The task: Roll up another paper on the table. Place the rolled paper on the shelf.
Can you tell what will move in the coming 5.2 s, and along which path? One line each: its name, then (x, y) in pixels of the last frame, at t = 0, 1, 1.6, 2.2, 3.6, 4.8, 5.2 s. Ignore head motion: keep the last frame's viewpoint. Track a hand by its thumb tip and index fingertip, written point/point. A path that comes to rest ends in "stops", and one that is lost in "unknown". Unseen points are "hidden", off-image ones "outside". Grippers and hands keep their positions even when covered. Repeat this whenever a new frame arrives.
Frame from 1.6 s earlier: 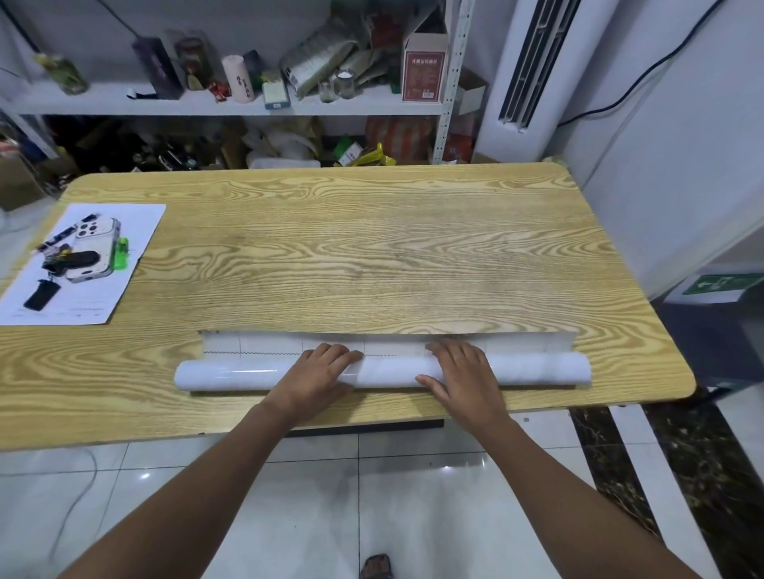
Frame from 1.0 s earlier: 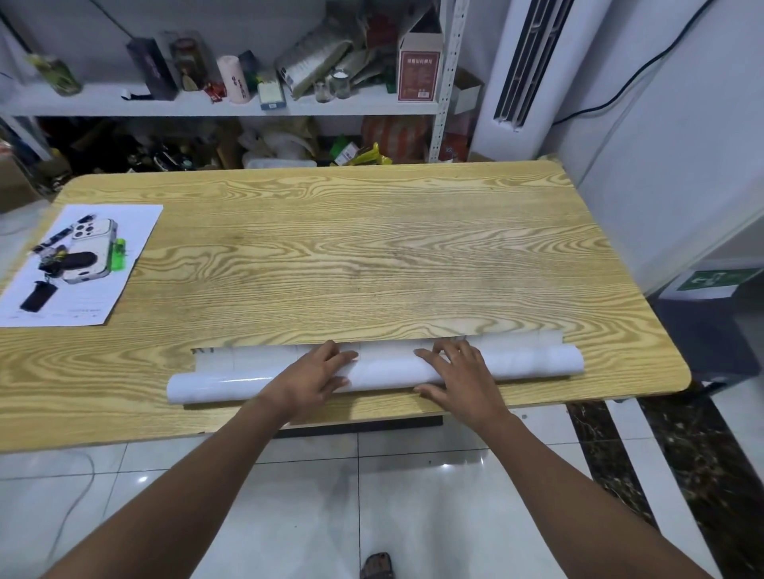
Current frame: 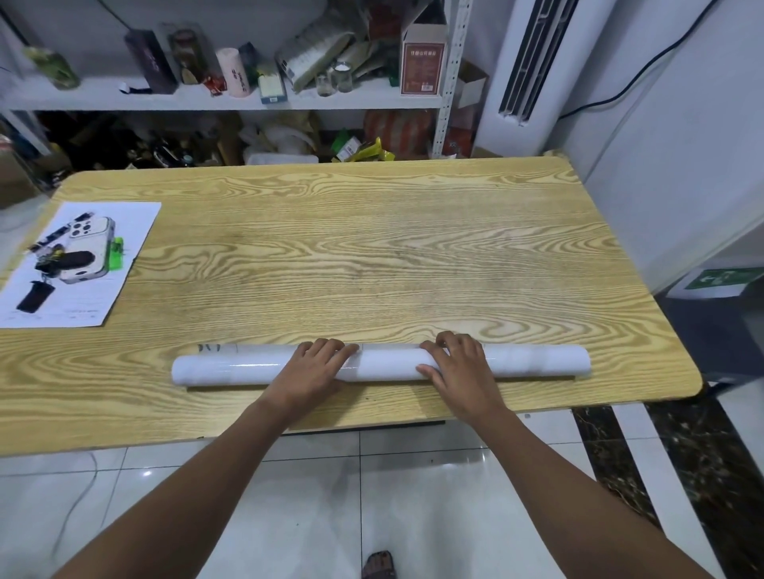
white glossy paper roll: (382, 364) (378, 357) (377, 341) (376, 331) (379, 273) outside outside
left hand: (334, 394)/(351, 348) (343, 358)/(349, 340) (346, 340)/(345, 323) (349, 340)/(348, 314) (344, 280)/(346, 257) outside outside
right hand: (423, 360)/(429, 350) (411, 365)/(426, 339) (411, 337)/(421, 323) (410, 321)/(417, 313) (420, 288)/(429, 265) outside outside

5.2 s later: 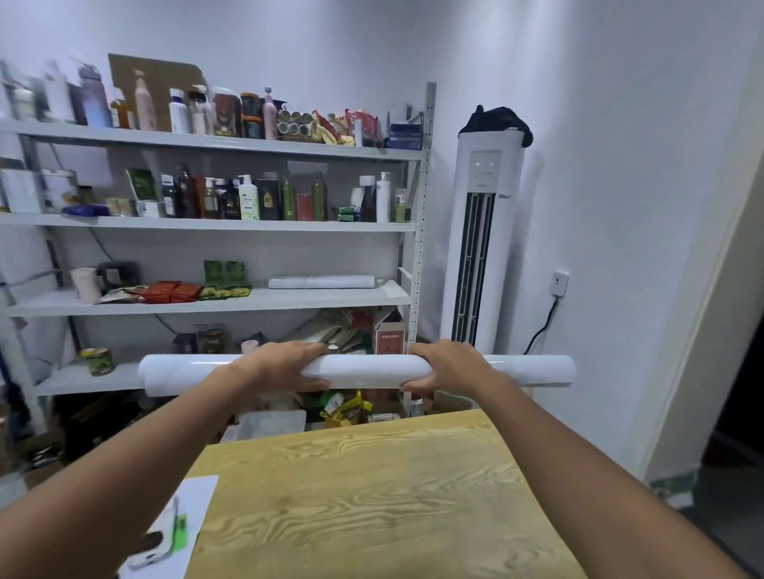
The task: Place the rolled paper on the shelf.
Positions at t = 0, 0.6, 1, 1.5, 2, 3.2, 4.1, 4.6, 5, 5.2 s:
white glossy paper roll: (362, 371) (217, 383) (140, 348) (113, 325) (105, 320) (150, 280) (195, 269) (237, 268) (265, 268) (280, 271)
left hand: (330, 383)/(332, 353) (169, 401)/(182, 369) (94, 365)/(105, 340) (71, 338)/(74, 320) (70, 330)/(75, 314) (130, 286)/(137, 274) (179, 272)/(185, 264) (223, 270)/(228, 265) (253, 268)/(257, 266) (269, 271)/(273, 268)
right hand: (400, 385)/(407, 359) (252, 395)/(269, 367) (174, 357)/(192, 335) (136, 336)/(160, 315) (124, 331)/(147, 314) (160, 287)/(175, 276) (200, 276)/(213, 267) (242, 272)/(253, 270) (272, 273)/(281, 267) (285, 273)/(295, 268)

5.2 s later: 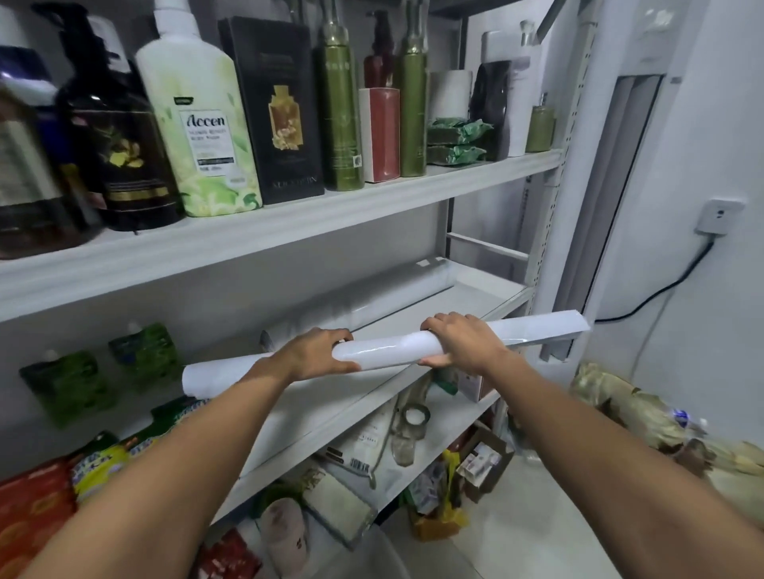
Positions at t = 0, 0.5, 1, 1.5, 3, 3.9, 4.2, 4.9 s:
white glossy paper roll: (389, 351) (384, 335) (387, 329) (391, 320) (395, 318) (418, 329) (422, 335) (397, 320)
left hand: (360, 365)/(351, 347) (363, 350)/(351, 338) (375, 343)/(361, 327) (382, 337)/(369, 317) (394, 331)/(372, 312) (418, 354)/(400, 321) (411, 368)/(400, 328) (387, 350)/(378, 319)
right hand: (418, 358)/(425, 328) (407, 338)/(409, 316) (406, 329)/(402, 312) (409, 327)/(396, 304) (408, 322)/(398, 305) (433, 340)/(420, 311) (442, 348)/(426, 316) (418, 331)/(403, 307)

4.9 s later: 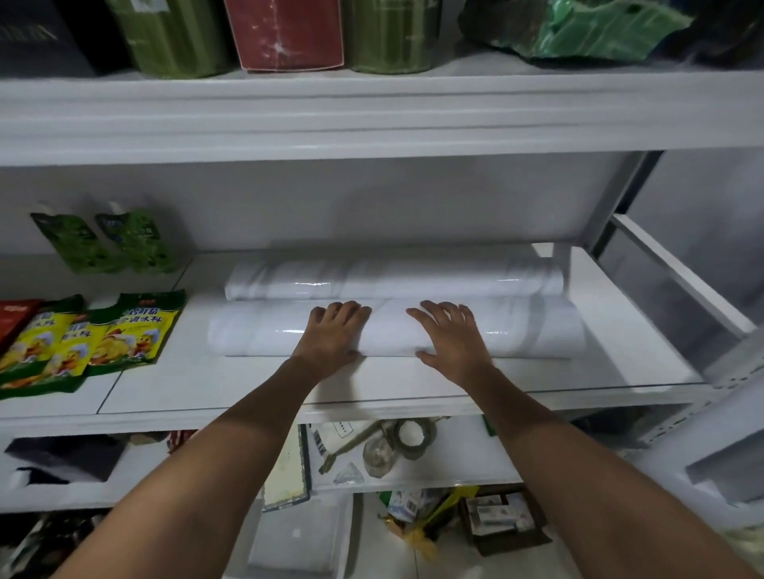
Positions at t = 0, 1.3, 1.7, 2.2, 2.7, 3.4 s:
white glossy paper roll: (394, 327) (395, 337) (396, 347) (392, 331) (393, 332) (390, 338)
left hand: (354, 362)/(363, 315) (351, 369)/(363, 315) (349, 378)/(361, 319) (344, 370)/(353, 316) (355, 383)/(361, 316) (366, 360)/(358, 305)
right hand: (420, 357)/(416, 313) (417, 369)/(416, 314) (422, 376)/(418, 320) (436, 357)/(420, 309) (417, 371)/(419, 317) (405, 359)/(411, 311)

